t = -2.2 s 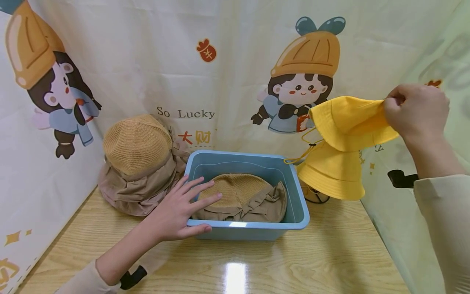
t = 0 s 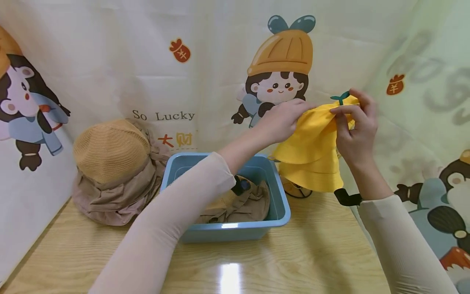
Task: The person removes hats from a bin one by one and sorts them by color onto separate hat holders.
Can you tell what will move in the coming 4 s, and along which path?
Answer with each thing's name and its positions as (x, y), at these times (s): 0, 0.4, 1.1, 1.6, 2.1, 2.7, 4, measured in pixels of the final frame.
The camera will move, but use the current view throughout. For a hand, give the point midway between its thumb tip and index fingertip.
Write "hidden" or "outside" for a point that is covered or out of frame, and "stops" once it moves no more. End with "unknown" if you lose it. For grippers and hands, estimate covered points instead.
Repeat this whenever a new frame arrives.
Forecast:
yellow bucket hat with green sprout: (316, 136) (317, 137) (317, 136) (324, 135) (322, 140) (323, 136) (313, 154)
left hand: (313, 110) (323, 112) (324, 110) (322, 104) (318, 121) (312, 105) (316, 163)
right hand: (340, 109) (341, 110) (335, 114) (354, 118) (352, 116) (363, 114) (319, 159)

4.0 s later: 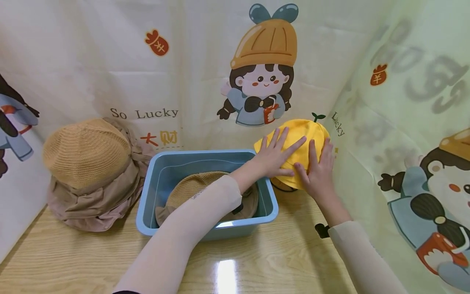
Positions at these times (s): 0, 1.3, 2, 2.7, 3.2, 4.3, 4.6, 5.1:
left hand: (303, 157) (296, 152) (287, 152) (282, 134) (290, 145) (299, 157) (298, 159) (296, 163)
right hand: (305, 153) (298, 165) (291, 161) (290, 164) (292, 161) (291, 156) (296, 159) (300, 133)

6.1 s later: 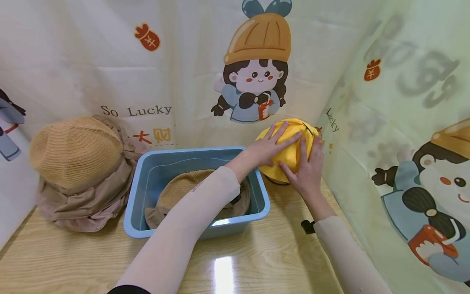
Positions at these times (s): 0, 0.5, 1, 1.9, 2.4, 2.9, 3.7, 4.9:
left hand: (287, 152) (287, 152) (275, 146) (219, 139) (177, 173) (173, 207) (169, 221) (180, 186)
right hand: (290, 152) (289, 153) (282, 157) unknown

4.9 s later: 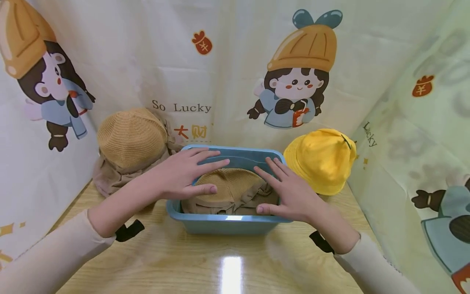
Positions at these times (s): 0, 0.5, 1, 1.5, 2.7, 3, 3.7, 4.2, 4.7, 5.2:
straw hat with brown fabric brim: (230, 192) (230, 192) (230, 192) (230, 192) (230, 192) (230, 192) (232, 200) (233, 200) (237, 199) (238, 184)
left hand: (223, 177) (230, 172) (247, 173) (257, 176) (262, 194) (262, 193) (240, 180) (237, 176) (243, 168) (244, 147)

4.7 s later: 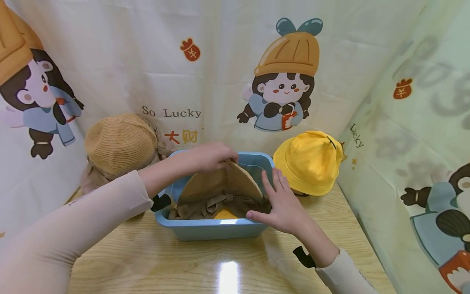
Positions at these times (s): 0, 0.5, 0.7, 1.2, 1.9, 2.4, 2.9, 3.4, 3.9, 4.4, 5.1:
straw hat with brown fabric brim: (219, 189) (213, 166) (210, 157) (193, 160) (147, 174) (125, 169) (138, 162) (153, 160) (139, 161) (159, 161) (130, 151)
left hand: (232, 168) (231, 146) (224, 124) (197, 101) (177, 110) (167, 106) (171, 119) (184, 127) (173, 130) (178, 130) (126, 97)

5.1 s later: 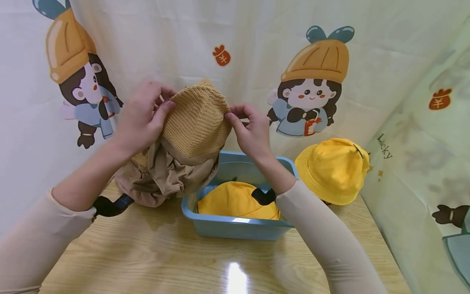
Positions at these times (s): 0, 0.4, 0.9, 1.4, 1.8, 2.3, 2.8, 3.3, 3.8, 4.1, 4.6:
straw hat with brown fabric brim: (187, 142) (168, 132) (152, 130) (153, 140) (153, 142) (155, 146) stops
left hand: (171, 97) (145, 84) (124, 82) (125, 101) (123, 106) (165, 115) (163, 114) (171, 121) (157, 120) (162, 126) (160, 120)
right hand: (225, 111) (205, 106) (184, 108) (178, 120) (174, 122) (169, 103) (162, 106) (170, 116) (152, 116) (156, 119) (160, 123)

